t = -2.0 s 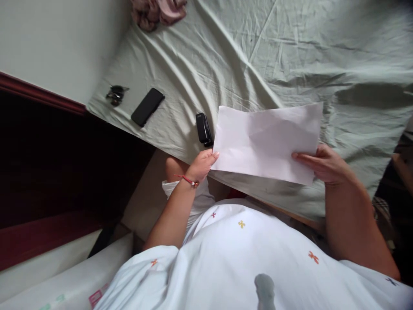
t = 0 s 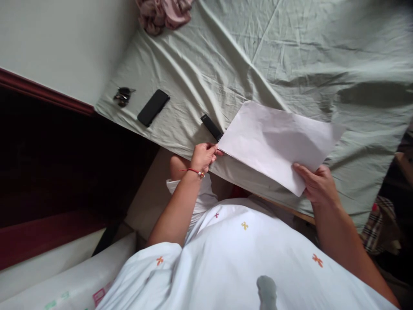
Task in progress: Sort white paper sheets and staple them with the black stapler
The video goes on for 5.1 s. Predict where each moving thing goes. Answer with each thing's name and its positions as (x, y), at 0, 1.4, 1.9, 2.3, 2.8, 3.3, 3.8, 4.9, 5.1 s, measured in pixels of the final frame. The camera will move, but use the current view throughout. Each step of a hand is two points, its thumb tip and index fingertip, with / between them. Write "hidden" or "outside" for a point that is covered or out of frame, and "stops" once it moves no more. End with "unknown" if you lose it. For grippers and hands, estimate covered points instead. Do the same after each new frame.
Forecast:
left hand: (223, 144)/(218, 149) (223, 151)/(220, 143) (223, 149)/(218, 147) (220, 145)/(217, 146) (223, 143)/(218, 147) (222, 145)/(218, 146) (222, 149)/(217, 146) (209, 145)/(214, 128) (210, 148)/(222, 131)

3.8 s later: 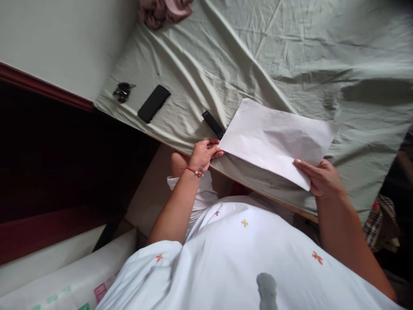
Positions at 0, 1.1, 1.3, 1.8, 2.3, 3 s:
stack of white paper sheets: (279, 139) (279, 137) (281, 138) (278, 142) (290, 152) (290, 143)
black stapler: (214, 124) (213, 123) (214, 124) (214, 124) (213, 125) (223, 96)
left hand: (224, 146)/(218, 143) (210, 142)/(216, 125) (211, 145)/(223, 128) (213, 148)/(224, 129) (218, 138)/(217, 127) (228, 97)/(218, 87)
right hand: (291, 161)/(297, 159) (287, 158)/(293, 158) (287, 158)/(293, 158) (287, 160)/(292, 161) (295, 176)/(303, 180) (288, 166)/(296, 170)

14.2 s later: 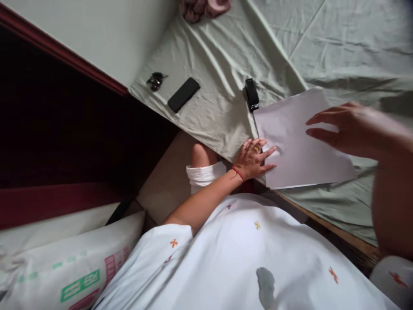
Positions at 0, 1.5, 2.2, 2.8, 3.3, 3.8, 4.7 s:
stack of white paper sheets: (302, 140) (302, 148) (304, 148) (303, 151) stops
left hand: (274, 166)/(274, 149) (273, 124)/(256, 135) (269, 123)/(255, 131) (260, 120)/(254, 131) (253, 121)/(250, 123) (255, 122)/(254, 126) (257, 123)/(255, 133)

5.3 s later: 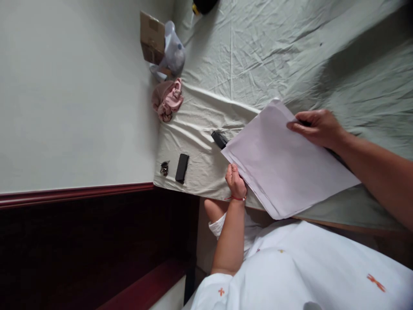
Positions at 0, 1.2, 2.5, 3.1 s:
right hand: (289, 126)/(304, 131) (284, 129)/(292, 136) (284, 129)/(285, 131) (283, 128)/(284, 130)

